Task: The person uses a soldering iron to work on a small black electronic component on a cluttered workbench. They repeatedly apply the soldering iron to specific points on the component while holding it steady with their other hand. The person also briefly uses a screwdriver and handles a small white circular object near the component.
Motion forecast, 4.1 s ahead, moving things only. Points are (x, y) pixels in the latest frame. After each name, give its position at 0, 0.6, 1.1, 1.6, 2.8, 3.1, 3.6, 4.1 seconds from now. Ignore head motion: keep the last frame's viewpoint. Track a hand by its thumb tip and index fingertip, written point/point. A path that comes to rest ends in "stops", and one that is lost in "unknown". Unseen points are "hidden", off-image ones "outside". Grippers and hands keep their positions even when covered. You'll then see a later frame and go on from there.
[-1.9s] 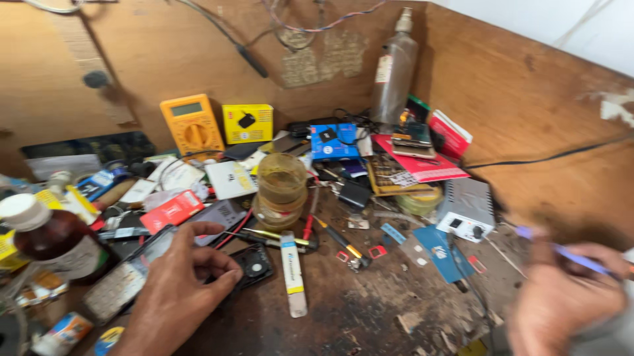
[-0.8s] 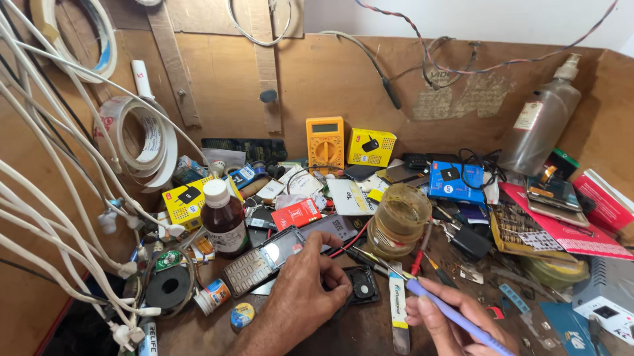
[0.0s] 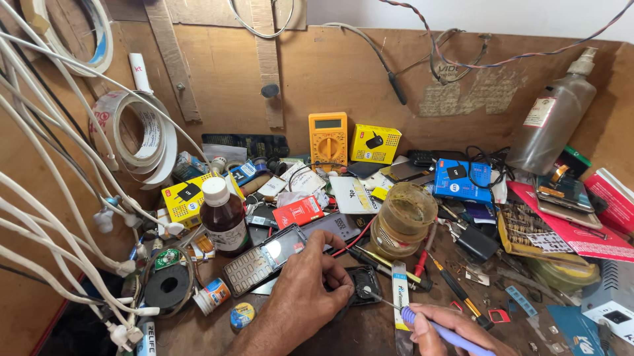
purple-handled soldering iron: (436, 329) (431, 332) (430, 330) (431, 330) (449, 307) (450, 308) (431, 310) (408, 318)
right hand: (420, 315)/(419, 306) (410, 318)/(410, 307) (404, 315)/(407, 303) (406, 314)/(408, 305) (421, 297)/(421, 291) (421, 295)/(420, 291) (409, 295)/(405, 275) (389, 297)/(379, 279)

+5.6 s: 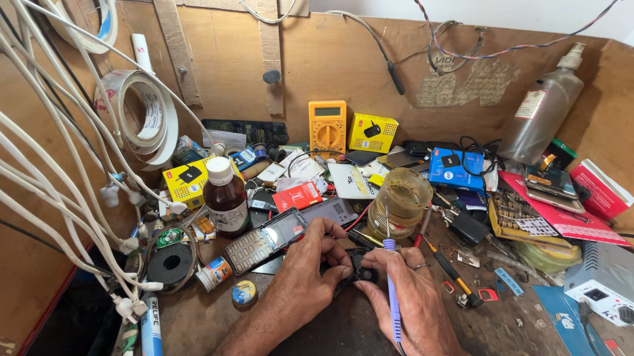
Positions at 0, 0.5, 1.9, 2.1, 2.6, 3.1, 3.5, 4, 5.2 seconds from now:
purple-handled soldering iron: (392, 285) (392, 284) (423, 282) (438, 292) (442, 289) (432, 295) (429, 296) (429, 295) (436, 295)
right hand: (362, 287)/(372, 254) (364, 287)/(372, 254) (396, 273)/(400, 240) (423, 277)/(418, 245) (416, 281)/(413, 272) (406, 288)/(405, 282) (404, 289)/(403, 283) (404, 288)/(403, 282) (409, 287)/(407, 279)

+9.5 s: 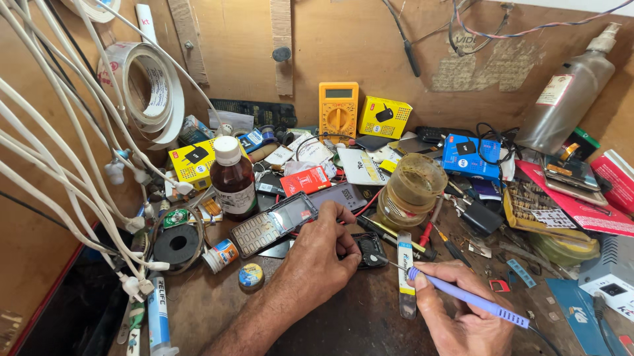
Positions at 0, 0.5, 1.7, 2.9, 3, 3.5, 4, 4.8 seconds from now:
purple-handled soldering iron: (450, 289) (452, 289) (442, 293) (410, 297) stops
right hand: (421, 280)/(420, 268) (420, 276)/(423, 261) (419, 272)/(406, 252) (391, 283)/(380, 268) stops

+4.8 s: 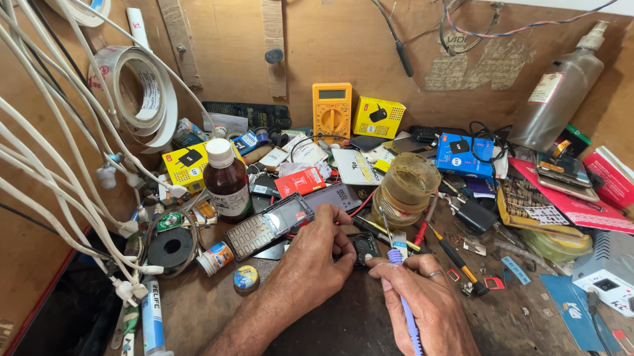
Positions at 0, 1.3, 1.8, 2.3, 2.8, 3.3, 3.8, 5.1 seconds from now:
purple-handled soldering iron: (403, 297) (411, 295) (436, 289) (442, 300) (435, 302) stops
right hand: (385, 284)/(374, 269) (389, 279)/(380, 258) (416, 273)/(424, 245) (413, 284)/(414, 273) (406, 286)/(408, 277) stops

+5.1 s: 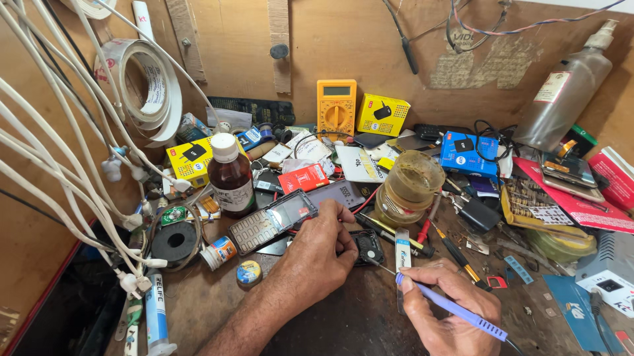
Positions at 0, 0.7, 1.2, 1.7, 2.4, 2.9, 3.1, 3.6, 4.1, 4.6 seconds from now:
purple-handled soldering iron: (434, 297) (434, 296) (434, 296) (436, 297) (435, 296) (435, 296) (435, 296) (445, 295) (446, 291) (420, 292)
right hand: (406, 282)/(409, 275) (407, 283)/(409, 275) (408, 282)/(410, 276) (408, 282)/(410, 275) (407, 283)/(409, 275) (406, 282)/(409, 275) (406, 282)/(409, 275) (415, 279)/(417, 269) (423, 269)/(425, 251) (396, 273)/(385, 258)

